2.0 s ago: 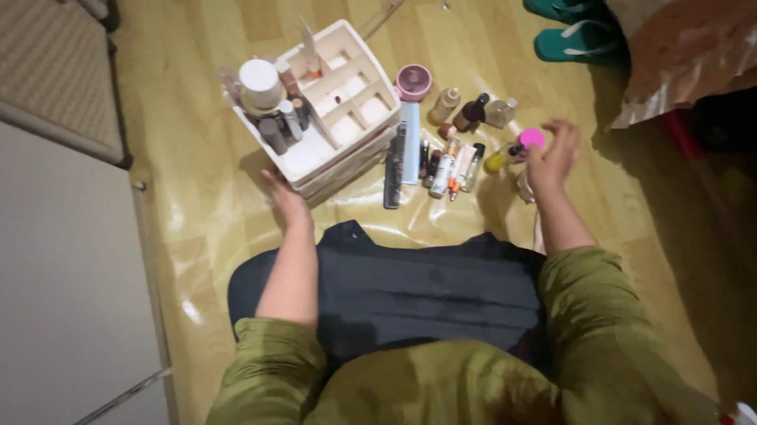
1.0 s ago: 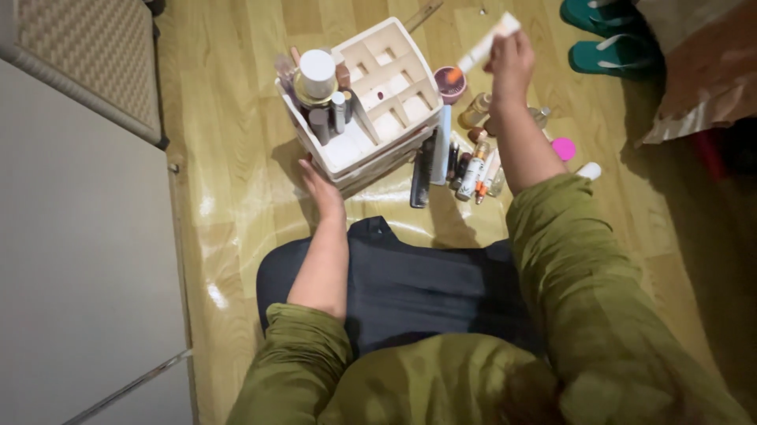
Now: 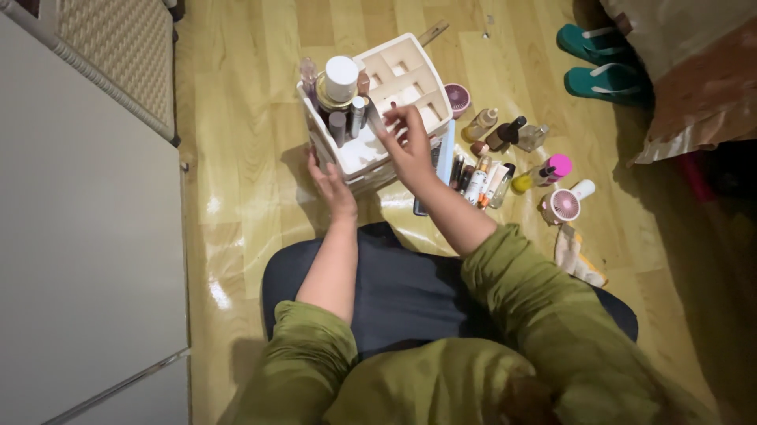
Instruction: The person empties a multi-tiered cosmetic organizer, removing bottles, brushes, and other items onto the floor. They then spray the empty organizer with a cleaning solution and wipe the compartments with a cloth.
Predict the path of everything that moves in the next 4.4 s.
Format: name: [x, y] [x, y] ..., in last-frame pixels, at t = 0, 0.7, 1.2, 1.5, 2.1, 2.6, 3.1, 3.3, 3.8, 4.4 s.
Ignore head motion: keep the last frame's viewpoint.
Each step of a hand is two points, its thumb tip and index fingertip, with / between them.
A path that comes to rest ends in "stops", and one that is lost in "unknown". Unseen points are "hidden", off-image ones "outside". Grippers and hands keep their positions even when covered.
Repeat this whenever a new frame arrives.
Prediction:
silver and black makeup tubes: [358, 116] [358, 116] [361, 114] [358, 114] [431, 132] [473, 182] hidden hidden hidden [448, 158]
red lip gloss with beige cap: [363, 84] [363, 84] [363, 84] [363, 84] [363, 84] [363, 84] [363, 84] [358, 97] [396, 113] [473, 188]
slim rose-gold makeup tube: hidden hidden hidden hidden hidden hidden hidden hidden [398, 122] [460, 189]
left hand: [330, 164]/[312, 150] [346, 163]/[314, 150] [347, 164]/[316, 150] [345, 164]/[318, 149] [340, 165]/[313, 150] stops
right hand: [379, 132]/[388, 117] [367, 133]/[376, 106] [355, 126]/[367, 97] [350, 125]/[364, 100] [436, 136]/[442, 125] [476, 175]/[483, 177] [392, 113]/[394, 75] [362, 105]/[354, 57] [409, 120]/[417, 90] [488, 164]/[509, 161]

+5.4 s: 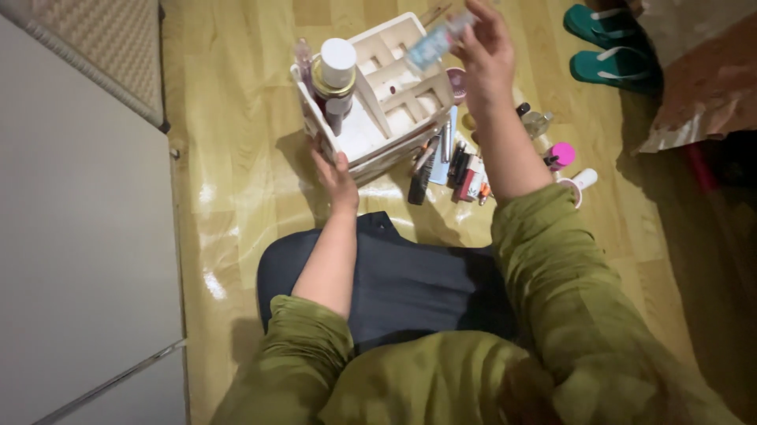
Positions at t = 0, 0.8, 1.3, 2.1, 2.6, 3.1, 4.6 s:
small light blue bottle: [435, 44] hidden hidden [454, 143] stops
large amber bottle with white cap: [335, 71] [335, 71] [332, 70] [551, 155] [549, 185] [540, 192] [532, 199]
dark mauve cosmetic tube: [335, 114] [335, 114] [335, 114] [335, 114] [335, 114] [335, 114] [462, 157]
left hand: [342, 152]/[313, 136] [340, 148]/[308, 131] [342, 148]/[308, 132] [334, 144]/[308, 131] [326, 144]/[304, 133] [323, 145]/[300, 133] [290, 133]/[271, 114]
right hand: [466, 34]/[472, 12] [408, 90]/[414, 55] [345, 105]/[327, 40] [535, 174]/[600, 131] [540, 206]/[560, 166] [537, 211]/[559, 174] [478, 151]/[483, 150]

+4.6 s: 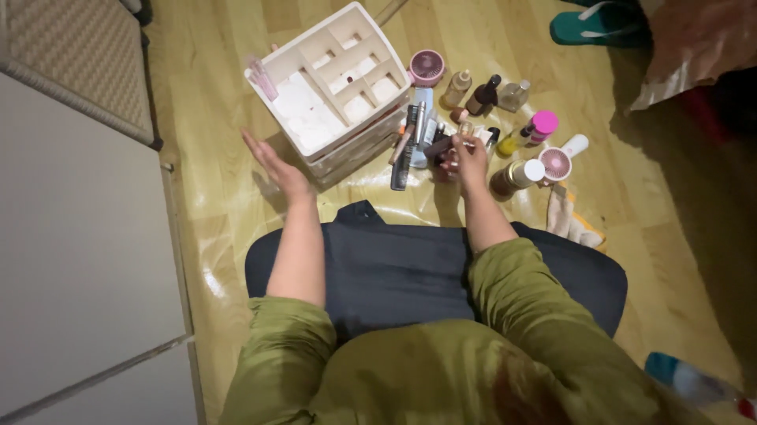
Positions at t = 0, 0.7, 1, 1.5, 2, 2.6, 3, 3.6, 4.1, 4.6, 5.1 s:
white tiered cosmetic organizer: [331, 94] [331, 94] [331, 94] [331, 94] [338, 84] [333, 73] [336, 65] [334, 60] [333, 71] stops
clear pink lip gloss tube: [263, 79] [331, 68] [445, 188] [460, 181] stops
drawer of eyeshadow palettes: [358, 138] [358, 138] [358, 138] [358, 138] [358, 138] [359, 121] [372, 143] [373, 164] [393, 170] [229, 211] [259, 183]
left hand: [263, 144]/[247, 129] [343, 75]/[332, 68] [450, 165]/[444, 172] [400, 153]/[395, 124] [335, 126]/[320, 80] [336, 119]/[318, 69] [339, 116]/[317, 65] [336, 110]/[311, 59] [330, 173]/[299, 145] [214, 238]/[208, 227] [232, 197]/[235, 194]
right hand: [456, 140]/[462, 139] [536, 238]/[539, 222] [554, 269]/[557, 247] [549, 262]/[555, 249] [445, 229]/[439, 226] [364, 119]/[359, 128] [382, 162]/[380, 162] [381, 193]/[376, 187] [417, 197]/[413, 193] [339, 239]/[332, 234] [360, 219]/[349, 219]

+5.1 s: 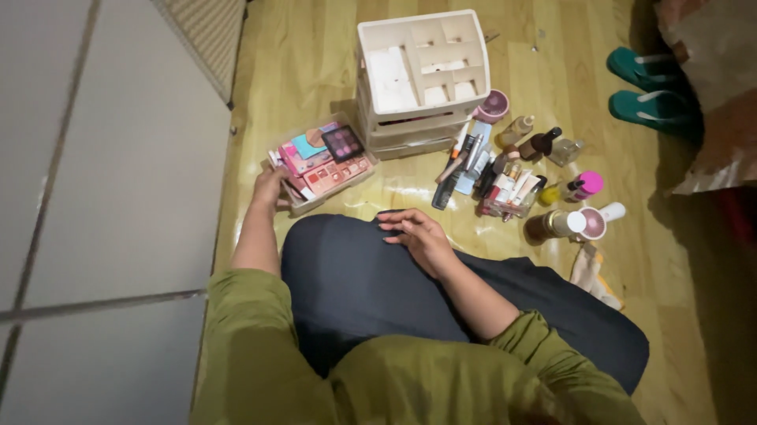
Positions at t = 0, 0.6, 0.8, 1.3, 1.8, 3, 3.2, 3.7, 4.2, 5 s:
drawer with pink hair tool and cord: [419, 132] [419, 132] [418, 139] [434, 152] [440, 161] [308, 135] [303, 143] [323, 157] [310, 152] [310, 152]
left hand: [284, 172]/[286, 170] [372, 139]/[362, 98] [401, 133]/[411, 90] [416, 125]/[420, 87] [414, 122]/[419, 83] [259, 150]/[250, 138] [259, 151]/[257, 144] [271, 158]/[272, 161] [272, 153]/[257, 147] [411, 105]/[406, 65]
right hand: [405, 221]/[395, 219] [428, 148]/[414, 155] [425, 138]/[415, 147] [439, 178]/[434, 177] [452, 188]/[443, 191] [419, 208]/[410, 201] [451, 220]/[441, 220] [445, 227]/[434, 233] [439, 224]/[427, 230] [420, 150]/[413, 157]

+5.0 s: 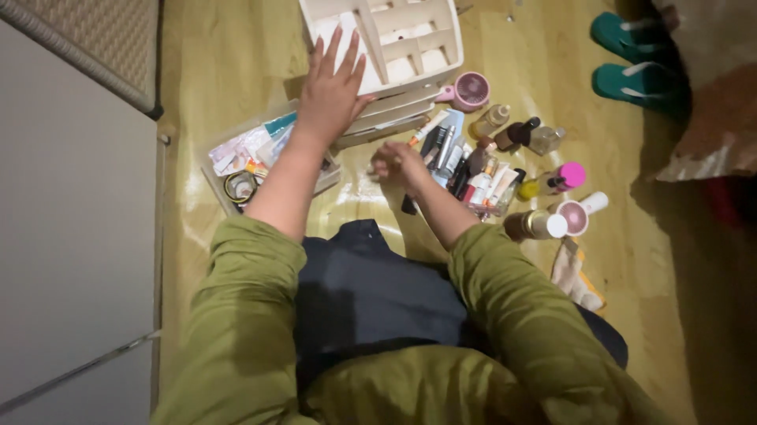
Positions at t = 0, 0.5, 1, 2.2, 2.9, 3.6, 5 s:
white tiered cosmetic organizer: [381, 57] [375, 48] [373, 47] [372, 49] [378, 39] stops
drawer with maroon case and pink rollers: [381, 128] [379, 127] [386, 137] [413, 157] [439, 173] [284, 134] [271, 144]
left hand: [373, 102]/[364, 56] [369, 85]/[361, 51] [366, 78]/[358, 45] [395, 77]/[381, 35] [393, 192]/[356, 152] [234, 170]/[217, 155] [289, 230]/[319, 207]
right hand: [387, 145]/[381, 152] [387, 123]/[381, 131] [402, 160]/[397, 160] [434, 195]/[427, 191] [463, 210]/[454, 208] [414, 249]/[403, 234] [567, 314]/[573, 298]

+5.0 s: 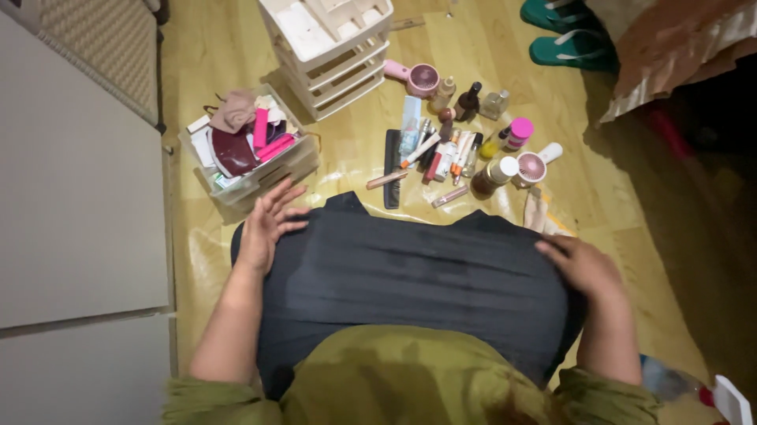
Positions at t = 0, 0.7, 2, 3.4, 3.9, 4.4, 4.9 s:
slim rose-gold makeup tube: [387, 179] [398, 174] [405, 180] stops
left hand: [264, 200]/[292, 184] [408, 202]/[398, 140] [571, 255]/[599, 224] [593, 308]/[574, 295] [597, 305]/[579, 296] [595, 308]/[577, 297] [498, 258]/[538, 248]
right hand: [538, 248]/[544, 236] [552, 284]/[552, 257] [560, 349]/[543, 348] outside outside outside [592, 419]/outside

